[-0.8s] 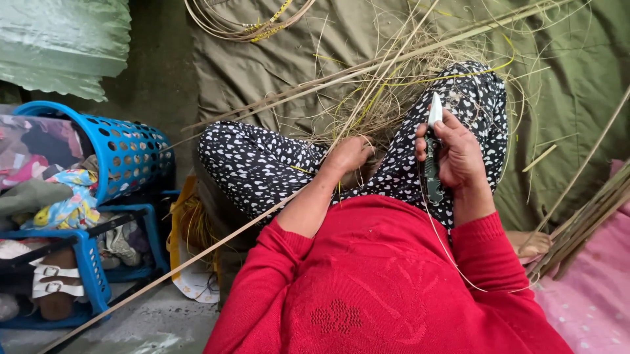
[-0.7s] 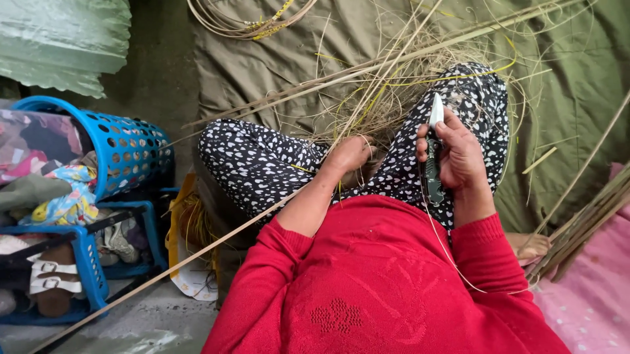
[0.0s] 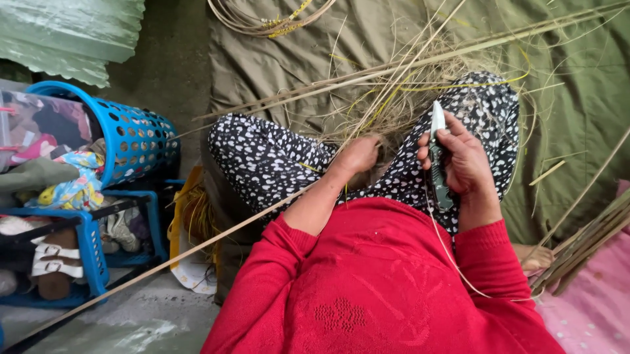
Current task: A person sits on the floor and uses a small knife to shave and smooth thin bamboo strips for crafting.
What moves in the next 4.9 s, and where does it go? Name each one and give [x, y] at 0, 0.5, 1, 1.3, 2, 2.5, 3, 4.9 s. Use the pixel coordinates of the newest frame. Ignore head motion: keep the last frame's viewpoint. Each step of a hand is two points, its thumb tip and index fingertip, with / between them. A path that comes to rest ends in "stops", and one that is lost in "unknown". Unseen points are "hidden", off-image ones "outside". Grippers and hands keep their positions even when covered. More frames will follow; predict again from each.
small knife with dark handle: [439, 155] [426, 166] [426, 165] [430, 164] [416, 159] hidden hidden [378, 118]
long thin bamboo strip: [209, 242] [248, 212] [258, 208] [258, 205] [267, 196] [265, 190] [324, 129] [350, 108]
left hand: [380, 151]/[380, 150] [414, 134]/[428, 132] [426, 141]/[436, 149] [432, 138]/[437, 137] [426, 117]/[442, 100] [428, 109]/[446, 82] [374, 166]/[380, 137] [161, 125]/[158, 118]
right hand: [444, 130]/[440, 110] [433, 147]/[439, 113] [433, 146]/[439, 114] [437, 145]/[437, 117] [426, 113]/[427, 99] [421, 102]/[416, 99] [547, 105]/[535, 107] [564, 144]/[563, 120]

